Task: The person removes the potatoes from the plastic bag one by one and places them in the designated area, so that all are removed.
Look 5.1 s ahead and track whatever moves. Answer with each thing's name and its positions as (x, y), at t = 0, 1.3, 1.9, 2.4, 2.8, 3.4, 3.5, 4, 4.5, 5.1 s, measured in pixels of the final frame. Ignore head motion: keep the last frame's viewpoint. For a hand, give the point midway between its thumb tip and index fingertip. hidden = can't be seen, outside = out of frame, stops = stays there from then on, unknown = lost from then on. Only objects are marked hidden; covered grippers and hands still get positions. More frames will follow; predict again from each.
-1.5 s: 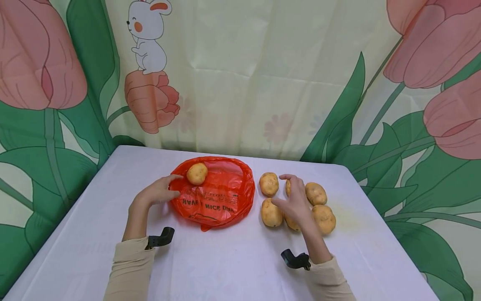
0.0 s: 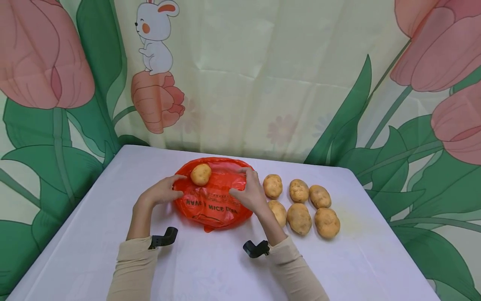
round yellow potato: (201, 175) (201, 175) (201, 174) (201, 174) (201, 174) (205, 173) (207, 173) (209, 173) (214, 176) (220, 183)
right hand: (237, 181) (210, 176) (203, 173) (200, 172) (201, 173) (206, 174) (207, 174) (210, 175) (216, 178) (222, 186)

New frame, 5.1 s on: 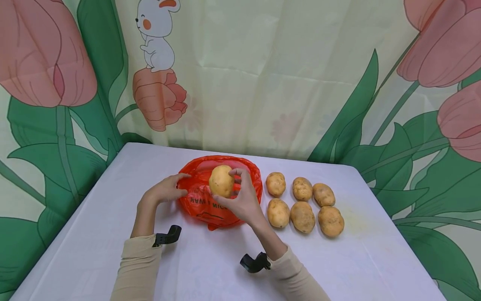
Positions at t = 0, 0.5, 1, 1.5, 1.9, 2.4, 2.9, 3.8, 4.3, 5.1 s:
round yellow potato: (222, 181) (230, 187) (241, 188) (253, 188) (264, 189) (277, 191) (289, 193) (308, 196) (322, 199) (343, 205)
right hand: (224, 185) (232, 191) (243, 192) (256, 193) (267, 193) (280, 194) (294, 196) (314, 199) (326, 202) (349, 209)

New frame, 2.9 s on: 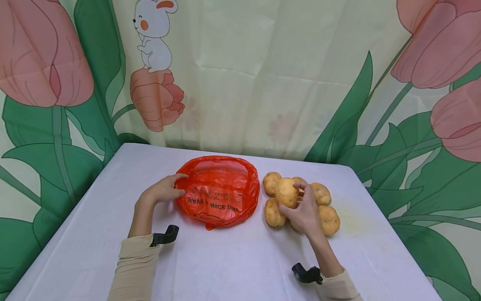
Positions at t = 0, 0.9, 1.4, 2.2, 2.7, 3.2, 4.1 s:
round yellow potato: (286, 192) (305, 195) (318, 198) (339, 204) (351, 207) (356, 214) (353, 220)
right hand: (291, 196) (311, 198) (322, 201) (345, 207) (357, 210) (363, 217) (359, 223)

